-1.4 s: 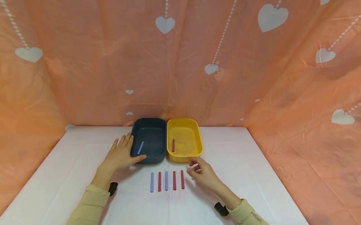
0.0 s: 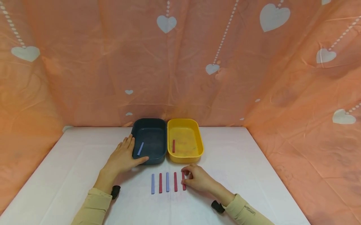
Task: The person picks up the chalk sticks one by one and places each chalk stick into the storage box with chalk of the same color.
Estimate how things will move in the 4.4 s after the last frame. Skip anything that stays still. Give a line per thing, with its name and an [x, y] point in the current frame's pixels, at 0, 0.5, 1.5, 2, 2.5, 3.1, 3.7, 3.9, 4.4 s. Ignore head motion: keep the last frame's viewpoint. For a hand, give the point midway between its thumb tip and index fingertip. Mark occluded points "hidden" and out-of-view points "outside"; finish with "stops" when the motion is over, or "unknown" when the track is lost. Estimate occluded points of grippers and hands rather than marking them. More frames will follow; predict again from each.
red chalk stick: [184, 181] [183, 181] [183, 181] [181, 170] [181, 158] [182, 148] [182, 144] stops
right hand: [179, 178] [179, 177] [178, 176] [176, 166] [178, 153] [180, 143] [180, 139] [179, 139] [177, 140]

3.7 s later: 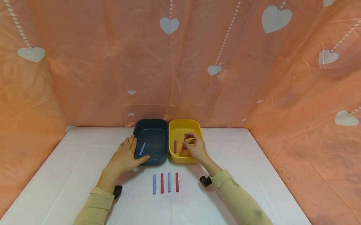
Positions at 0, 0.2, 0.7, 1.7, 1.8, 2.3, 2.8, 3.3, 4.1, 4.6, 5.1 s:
right hand: [182, 139] [181, 139] [178, 140] [176, 142] [176, 142] [175, 143] [175, 143] [178, 140] [181, 148] [178, 165] [175, 178]

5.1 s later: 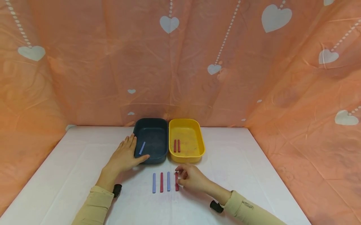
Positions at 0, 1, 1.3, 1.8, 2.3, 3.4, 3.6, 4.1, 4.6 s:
red chalk stick: [177, 181] [176, 181] [176, 182] [175, 182] [175, 175] [181, 145] stops
right hand: [174, 177] [172, 179] [172, 178] [171, 177] [171, 171] [179, 141] stops

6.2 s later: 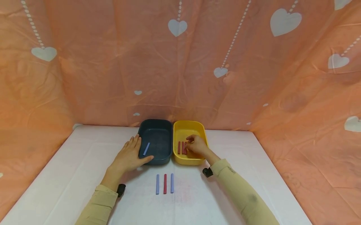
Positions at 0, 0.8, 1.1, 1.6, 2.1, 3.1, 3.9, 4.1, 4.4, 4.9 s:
blue chalk stick: [172, 183] [172, 183] [172, 183] [172, 183] [172, 183] [172, 183] [172, 183] [172, 183] [172, 183] [172, 173]
right hand: [184, 144] [180, 147] [179, 153] [175, 168] [168, 178] [168, 182] [167, 179] [167, 179] [168, 179] [169, 168]

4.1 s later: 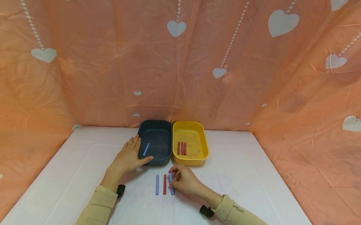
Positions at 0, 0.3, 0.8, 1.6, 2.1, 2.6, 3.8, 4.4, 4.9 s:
blue chalk stick: [171, 184] [171, 184] [171, 173] [165, 154] [160, 147] [153, 145] [149, 149] stops
right hand: [167, 179] [167, 179] [168, 168] [163, 150] [158, 143] [151, 140] [148, 144] [148, 145] [148, 140]

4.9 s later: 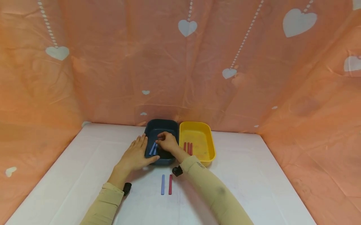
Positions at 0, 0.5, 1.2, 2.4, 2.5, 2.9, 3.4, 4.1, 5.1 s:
red chalk stick: [170, 184] [170, 184] [170, 184] [171, 184] [171, 184] [171, 184] [170, 185] [170, 185] [172, 177]
right hand: [154, 139] [157, 138] [166, 150] [167, 180] [167, 182] [167, 183] [167, 181] [165, 180] [168, 172]

